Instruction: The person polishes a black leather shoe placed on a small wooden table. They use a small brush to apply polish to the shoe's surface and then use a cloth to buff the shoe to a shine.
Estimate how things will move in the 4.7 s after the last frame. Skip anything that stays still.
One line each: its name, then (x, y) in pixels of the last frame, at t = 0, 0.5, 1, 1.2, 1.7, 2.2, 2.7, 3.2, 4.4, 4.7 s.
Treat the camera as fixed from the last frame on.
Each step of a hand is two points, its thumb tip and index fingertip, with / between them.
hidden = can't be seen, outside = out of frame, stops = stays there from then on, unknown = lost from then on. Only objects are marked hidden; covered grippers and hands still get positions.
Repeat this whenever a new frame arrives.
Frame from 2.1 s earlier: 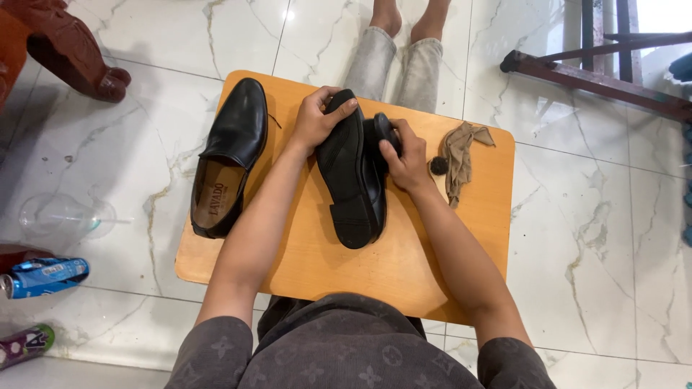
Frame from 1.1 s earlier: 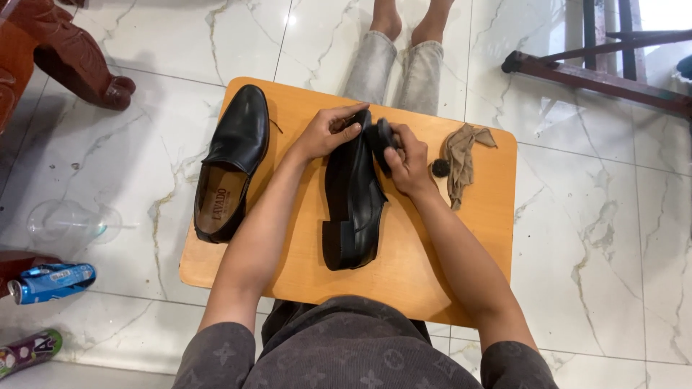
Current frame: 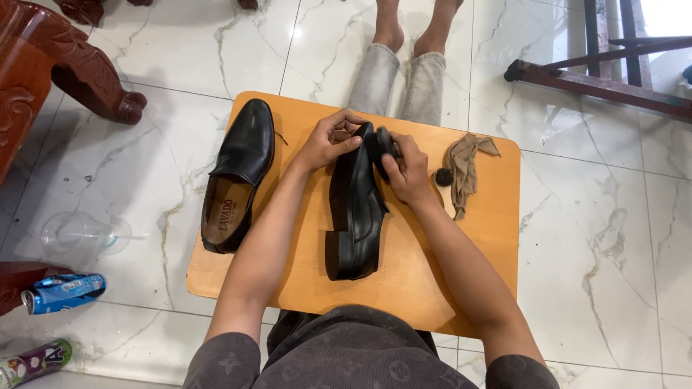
black leather shoe: (356, 205) (358, 206) (356, 204) (356, 196) (349, 184) (346, 188) (345, 187) (341, 191) (333, 187) (333, 187)
round black polishing brush: (382, 150) (387, 152) (383, 144) (382, 157) (379, 156) (369, 157) (369, 168) (372, 149) (384, 140) (375, 148)
left hand: (362, 138)/(364, 122) (364, 138)/(367, 123) (365, 137)/(366, 122) (364, 130)/(362, 114) (348, 111)/(337, 111) (344, 114)/(344, 109) (346, 117)/(352, 112) (349, 123)/(362, 116) (347, 140)/(367, 119) (348, 138)/(368, 121)
right hand: (384, 155)/(387, 134) (390, 159)/(389, 133) (387, 148)/(389, 132) (390, 165)/(381, 140) (384, 161)/(383, 138) (374, 160)/(370, 142) (374, 174)/(367, 149) (369, 162)/(375, 138) (377, 152)/(397, 118) (367, 163)/(381, 129)

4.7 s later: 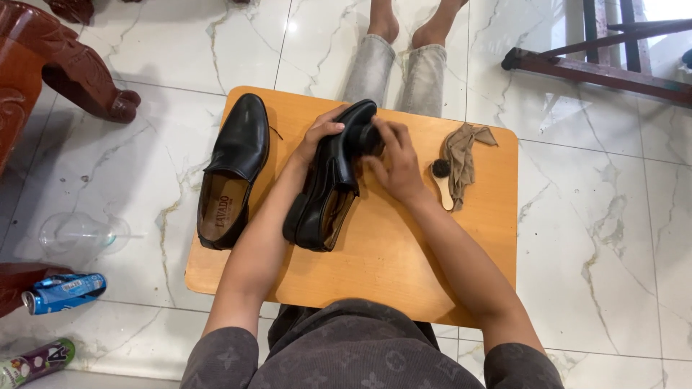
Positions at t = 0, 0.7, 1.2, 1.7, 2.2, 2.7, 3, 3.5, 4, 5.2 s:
black leather shoe: (328, 178) (328, 176) (328, 174) (335, 167) (329, 163) (334, 173) (333, 175) (334, 178) (334, 172) (337, 169)
round black polishing brush: (369, 138) (358, 151) (360, 156) (363, 147) (360, 142) (367, 145) (370, 142) (381, 131) (369, 139) (367, 153)
left hand: (342, 129)/(362, 110) (337, 125)/(357, 101) (337, 123)/(356, 99) (330, 119)/(343, 93) (314, 120)/(339, 88) (328, 123)/(352, 99) (337, 123)/(351, 112) (343, 125)/(354, 117) (337, 118)/(350, 109) (336, 122)/(350, 103)
right hand: (361, 154)/(375, 118) (362, 163)/(359, 125) (362, 165)/(354, 127) (369, 157)/(363, 120) (360, 155)/(362, 119) (359, 160)/(373, 118) (360, 159)/(377, 118) (366, 145)/(386, 109) (359, 157)/(375, 116) (355, 167)/(368, 125)

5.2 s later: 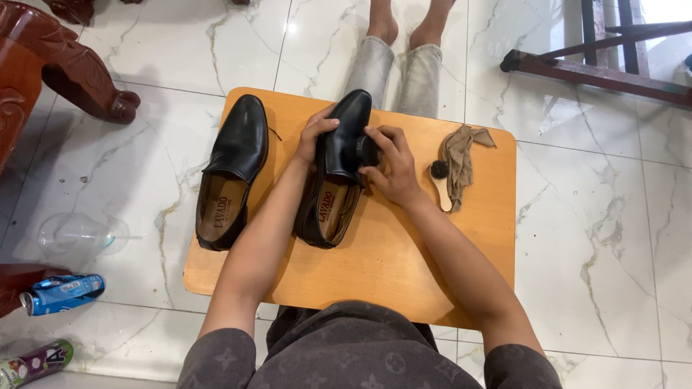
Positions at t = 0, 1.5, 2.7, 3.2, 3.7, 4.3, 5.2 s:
black leather shoe: (336, 170) (341, 173) (336, 182) (338, 184) (336, 185) stops
round black polishing brush: (367, 152) (381, 135) (364, 156) (372, 140) (368, 149) (365, 146) (375, 141)
left hand: (335, 122)/(349, 104) (339, 121)/(359, 105) (339, 125)/(359, 101) (347, 129)/(365, 104) (345, 129)/(366, 106) (344, 126)/(365, 105) (347, 132)/(369, 111)
right hand: (355, 167)/(367, 125) (372, 144)/(382, 114) (365, 167)/(364, 144) (369, 154)/(380, 128) (359, 167)/(373, 137) (354, 168)/(372, 132) (367, 153)/(379, 127)

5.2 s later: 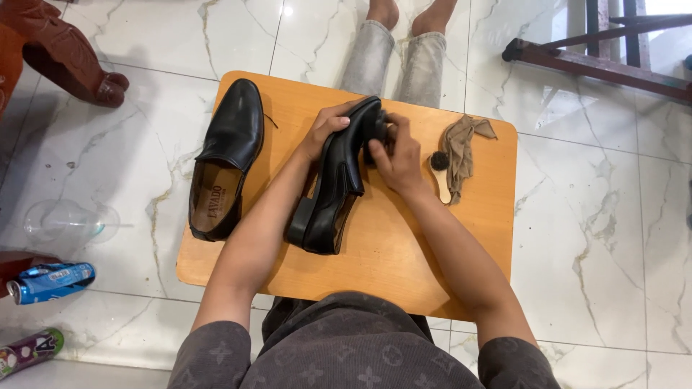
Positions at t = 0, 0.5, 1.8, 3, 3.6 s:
right hand: (369, 143)/(383, 117) (376, 138)/(388, 118) (359, 157)/(375, 127) (361, 153)/(380, 119) (357, 159)/(375, 121)

